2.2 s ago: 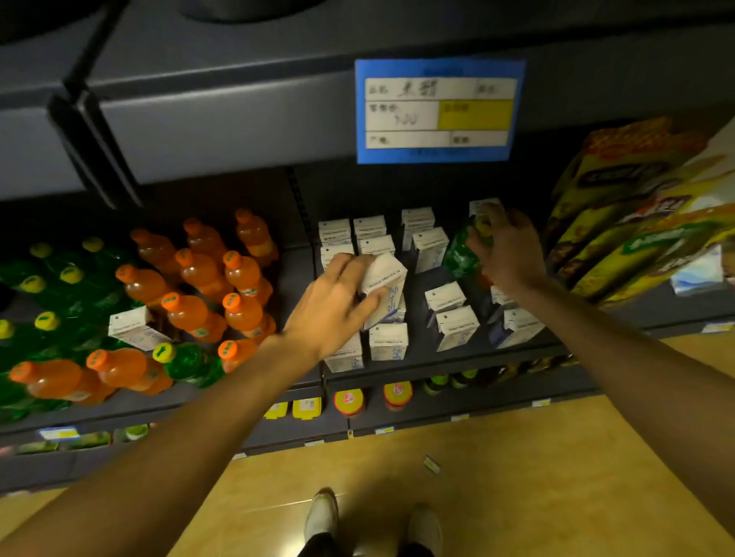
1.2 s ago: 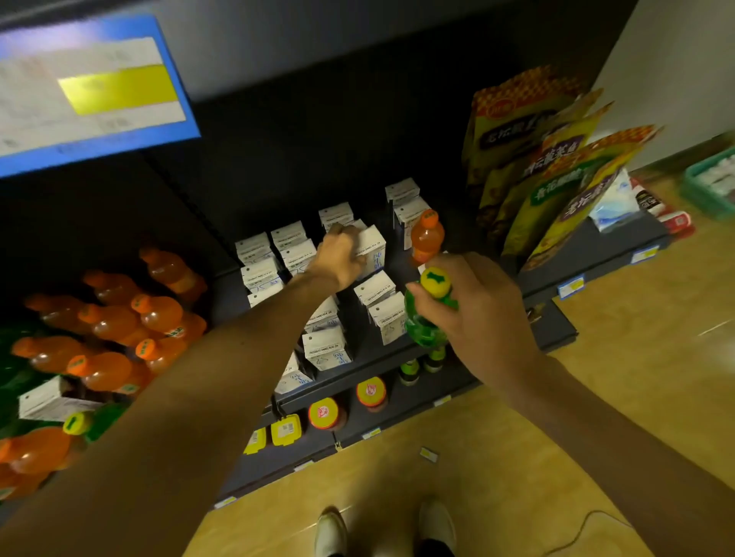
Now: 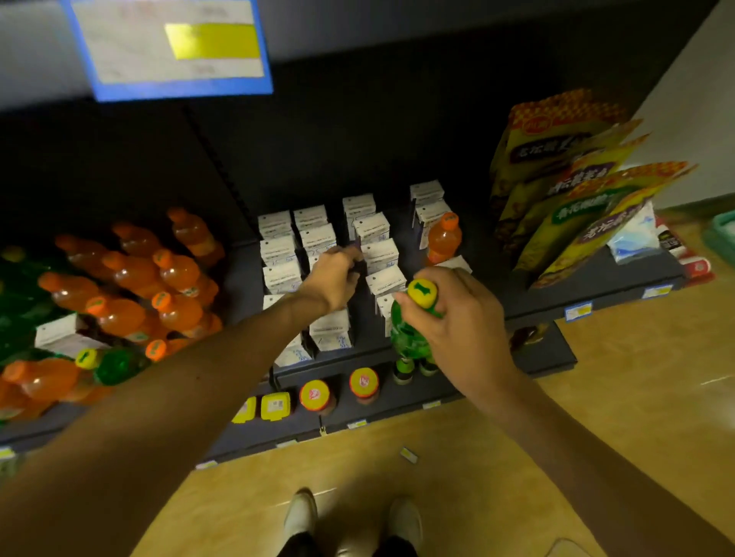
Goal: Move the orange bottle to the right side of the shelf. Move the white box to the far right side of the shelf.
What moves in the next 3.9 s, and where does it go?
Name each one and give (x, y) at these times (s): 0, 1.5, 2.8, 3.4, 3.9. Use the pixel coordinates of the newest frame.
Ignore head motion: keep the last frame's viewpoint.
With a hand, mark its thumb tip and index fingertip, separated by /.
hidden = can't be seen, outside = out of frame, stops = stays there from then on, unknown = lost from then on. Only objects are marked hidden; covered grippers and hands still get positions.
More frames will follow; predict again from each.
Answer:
green soda bottle: (413, 319) outside outside outside outside
left hand: (352, 269)/(358, 252) outside outside outside outside
right hand: (398, 293)/(415, 284) outside outside outside outside

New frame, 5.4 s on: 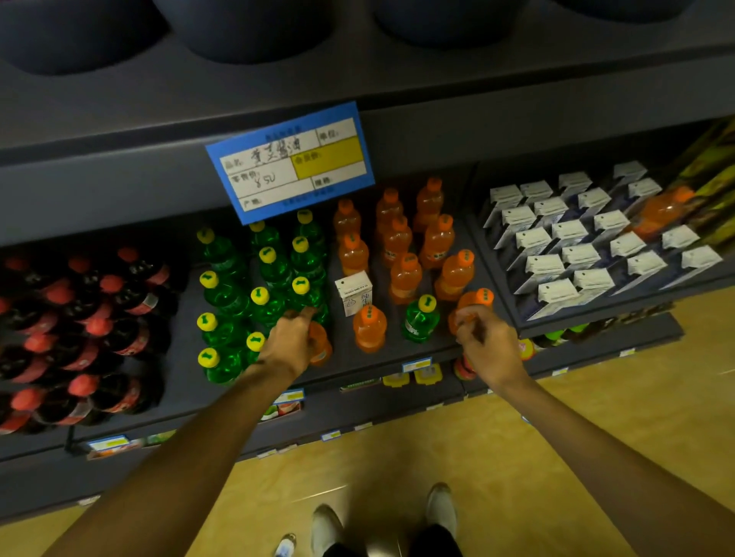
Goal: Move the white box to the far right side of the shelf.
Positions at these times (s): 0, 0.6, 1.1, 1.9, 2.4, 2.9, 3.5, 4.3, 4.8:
orange soda bottle: (317, 343) (326, 365) (316, 410) (290, 445) (266, 447) (290, 437) (403, 414) (434, 322) (434, 323)
green soda bottle: (421, 319) (421, 319) (419, 327) (323, 357) (306, 346) (315, 344) stops
left hand: (309, 345)/(313, 309) (325, 355)/(315, 342) (322, 400)/(309, 382) (293, 442)/(276, 419) (262, 447)/(250, 421) (290, 439)/(277, 417) (419, 404)/(393, 392) (447, 310)/(429, 301) (443, 310)/(428, 295)
right hand: (461, 323)/(457, 316) (428, 306)/(436, 278) (417, 321)/(433, 309) (315, 355)/(331, 349) (293, 338)/(312, 334) (311, 339)/(332, 327) (461, 322)/(467, 329) (539, 362)/(543, 369) (545, 363)/(549, 373)

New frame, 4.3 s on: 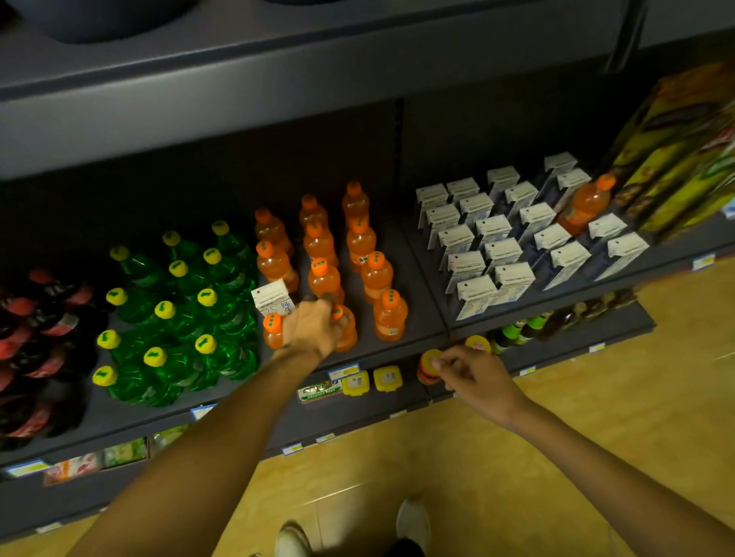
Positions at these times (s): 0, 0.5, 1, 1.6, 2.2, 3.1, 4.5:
white carton: (272, 299) (272, 299) (275, 300) (279, 301) (268, 291) (289, 382) (582, 308)
left hand: (347, 314)/(333, 306) (347, 314)/(336, 299) (284, 293)/(278, 284) (262, 306)/(267, 291) (255, 286)/(253, 257) (275, 387)/(277, 334) (604, 296)/(582, 271)
right hand: (433, 362)/(436, 369) (441, 363)/(443, 374) (373, 335)/(372, 341) (293, 285)/(292, 294) (317, 290)/(315, 301) (378, 350)/(360, 358) (681, 261)/(674, 267)

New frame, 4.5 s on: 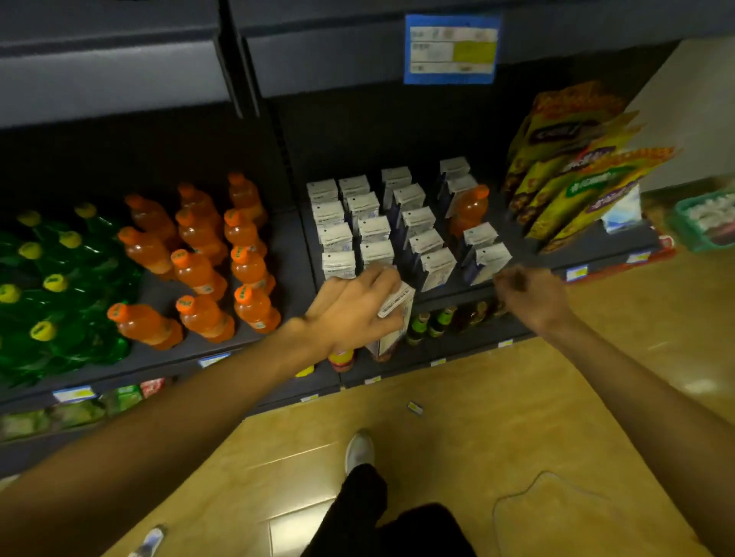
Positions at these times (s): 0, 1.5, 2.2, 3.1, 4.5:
white carton: (393, 318) (484, 200) (497, 188) (495, 202) (353, 306)
orange soda bottle: (469, 210) (505, 175) (537, 187) (533, 209) (120, 359)
left hand: (399, 310)/(388, 285) (476, 201)/(459, 183) (478, 204)/(476, 174) (481, 207)/(469, 200) (65, 390)/(57, 391)
right hand: (499, 278)/(497, 283) (514, 162)/(518, 144) (536, 175)/(544, 153) (535, 198)/(534, 182) (97, 333)/(106, 312)

